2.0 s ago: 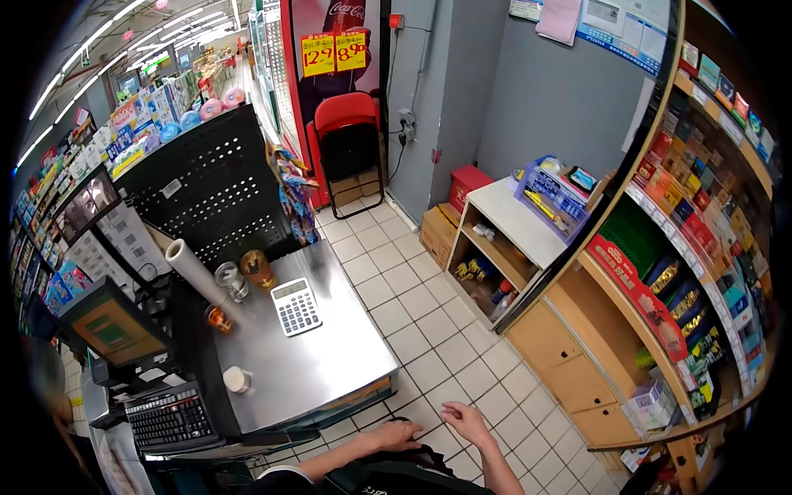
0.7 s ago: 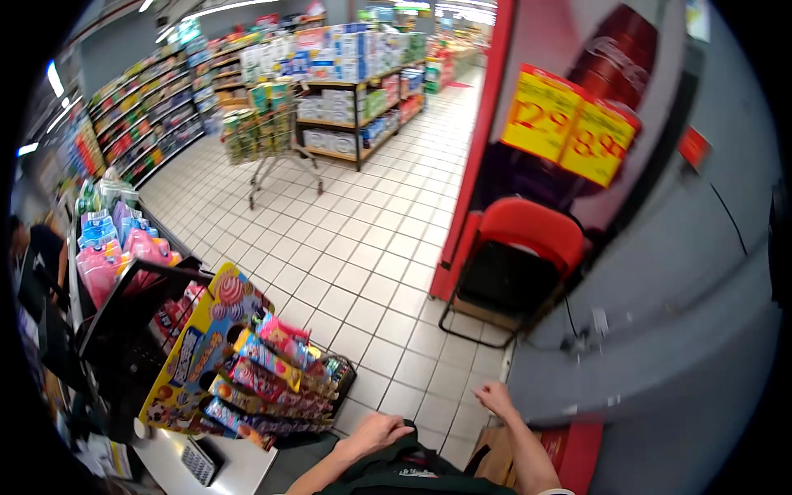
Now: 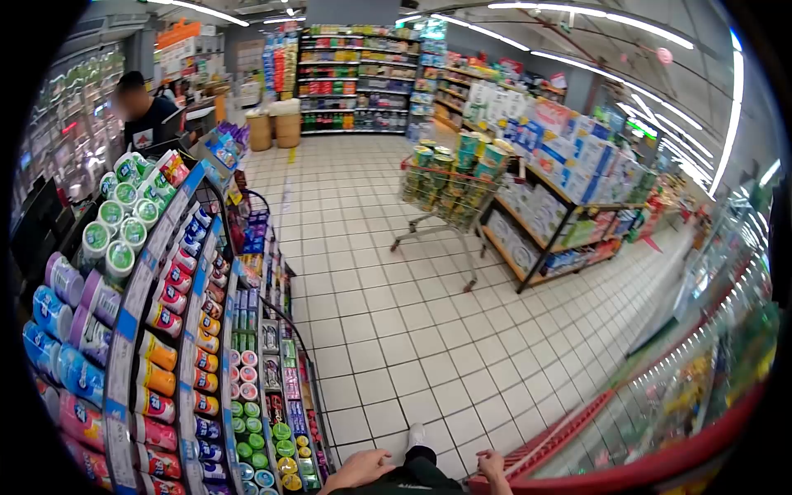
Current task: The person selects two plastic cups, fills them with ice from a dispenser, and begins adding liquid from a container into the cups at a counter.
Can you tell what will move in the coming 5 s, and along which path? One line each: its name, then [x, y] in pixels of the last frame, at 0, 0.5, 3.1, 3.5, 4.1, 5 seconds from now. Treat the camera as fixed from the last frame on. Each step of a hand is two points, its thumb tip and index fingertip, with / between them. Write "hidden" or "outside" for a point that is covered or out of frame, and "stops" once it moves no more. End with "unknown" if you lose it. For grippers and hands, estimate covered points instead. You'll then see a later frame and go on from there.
left hand: [393, 467]/[388, 456] [345, 348]/[335, 348] [235, 122]/[235, 125] [220, 143]/[220, 145] [221, 115]/[221, 117] [227, 108]/[227, 109]
right hand: [479, 457]/[475, 455] [394, 268]/[387, 268] [266, 137]/[266, 139] [244, 126]/[244, 127] [243, 122]/[243, 122] [242, 93]/[242, 94]

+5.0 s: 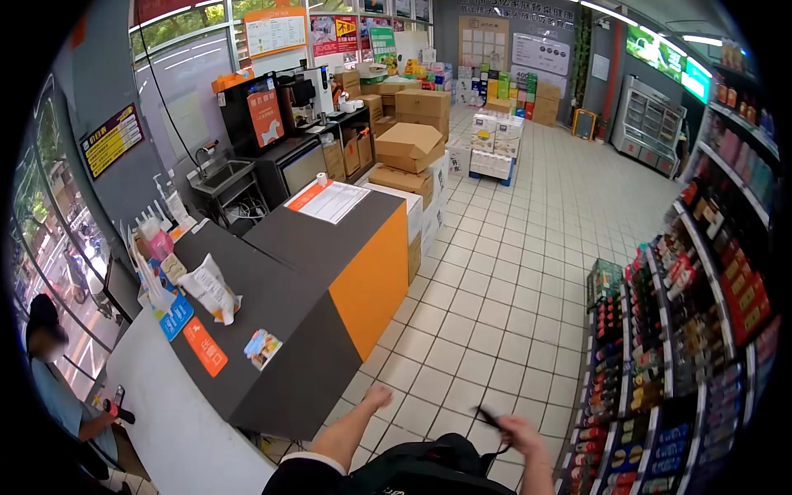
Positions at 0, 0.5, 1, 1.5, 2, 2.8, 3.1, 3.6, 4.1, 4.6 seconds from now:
left hand: [390, 389]/[392, 394] [431, 341]/[424, 343] [452, 228]/[451, 233] [487, 155]/[487, 158] [453, 123]/[454, 127] [398, 138]/[399, 140] [371, 138]/[372, 141] [341, 149]/[342, 152] [313, 189]/[313, 192] [300, 235]/[300, 241]
right hand: [500, 419]/[497, 424] [540, 339]/[542, 341] [530, 209]/[527, 210] [507, 177]/[506, 179] [457, 138]/[454, 138] [381, 138]/[380, 140] [365, 142]/[364, 146] [325, 163]/[324, 166] [299, 191]/[298, 195] [297, 238]/[297, 240]

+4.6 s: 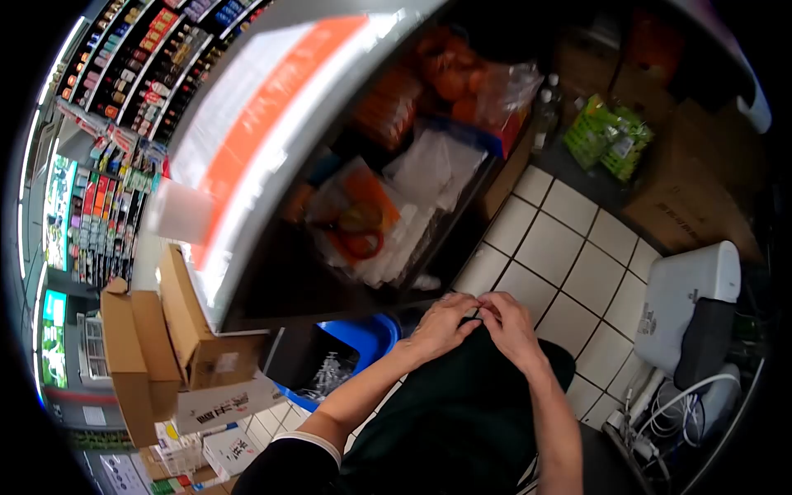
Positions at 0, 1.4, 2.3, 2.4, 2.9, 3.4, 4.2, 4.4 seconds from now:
large orange box: hidden hidden hidden hidden [425, 250] [442, 229] [455, 233] [455, 233]
left hand: [476, 321]/[478, 299] [468, 315]/[465, 305] [474, 318]/[469, 306] [472, 319]/[466, 309] [468, 318]/[461, 306] [472, 316]/[466, 304] [430, 300]/[424, 292] [408, 305]/[405, 297]
right hand: [486, 308]/[485, 299] [420, 258]/[419, 238] [408, 249]/[404, 230] [406, 246]/[404, 227] [414, 225]/[409, 220] [452, 197]/[445, 190] [432, 260]/[419, 246] [425, 247]/[416, 227]

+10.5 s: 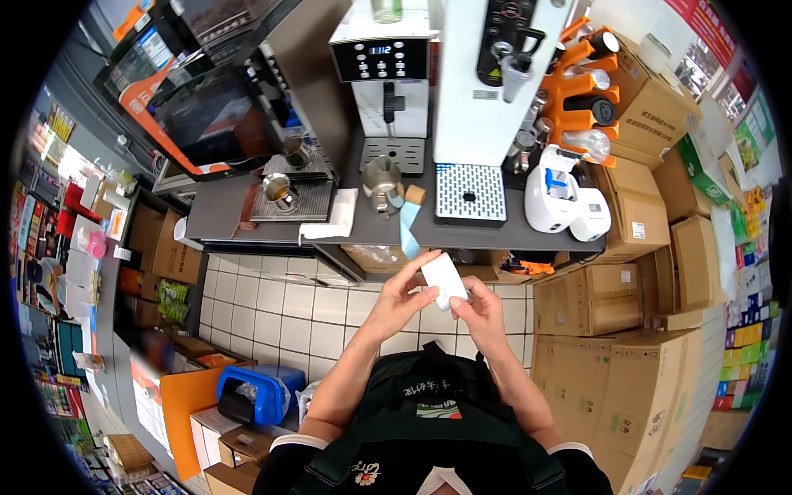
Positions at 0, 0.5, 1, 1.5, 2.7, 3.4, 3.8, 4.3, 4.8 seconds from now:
white label roll with blue sides: [444, 281] [471, 247] [487, 211] [550, 215] [575, 213] [576, 213] [573, 215] [563, 221] [555, 232]
left hand: [437, 292]/[435, 252] [462, 258]/[463, 226] [481, 221]/[482, 196] [543, 224]/[536, 198] [564, 228]/[567, 217] [562, 221]/[567, 213] [559, 228]/[561, 218] [552, 232]/[550, 216] [542, 243]/[538, 225]
right hand: [449, 299]/[447, 287] [473, 270]/[471, 258] [490, 233]/[489, 225] [547, 233]/[545, 225] [570, 235]/[570, 224] [571, 236]/[571, 225] [569, 237]/[569, 226] [558, 241]/[559, 231] [553, 252]/[553, 240]

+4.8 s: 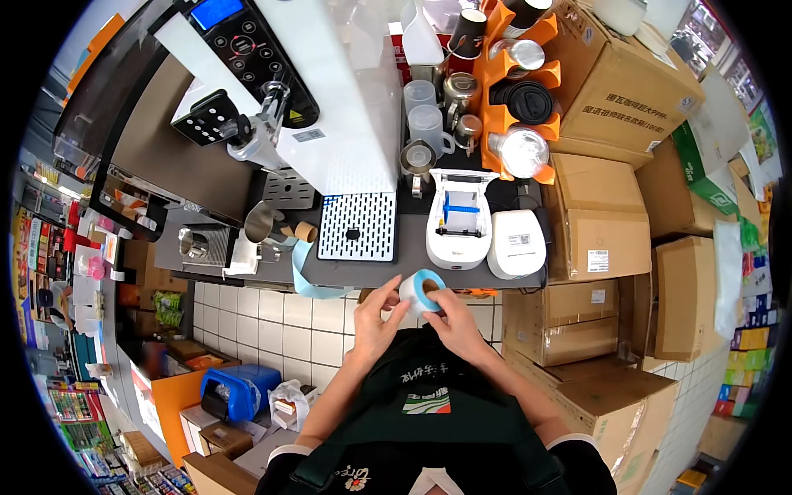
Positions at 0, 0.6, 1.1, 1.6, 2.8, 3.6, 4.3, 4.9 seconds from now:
white label roll with blue sides: [422, 292] [404, 266] [389, 271] [389, 271] hidden hidden hidden hidden
left hand: [407, 303]/[401, 282] [354, 345]/[356, 336] [235, 361]/[239, 363] [203, 335]/[208, 343] [121, 332]/[121, 332] [114, 282]/[110, 279] stops
right hand: [426, 312]/[429, 296] [406, 288]/[405, 266] [255, 306]/[264, 310] [201, 308]/[204, 307] [126, 295]/[128, 292] [119, 272]/[118, 269] stops

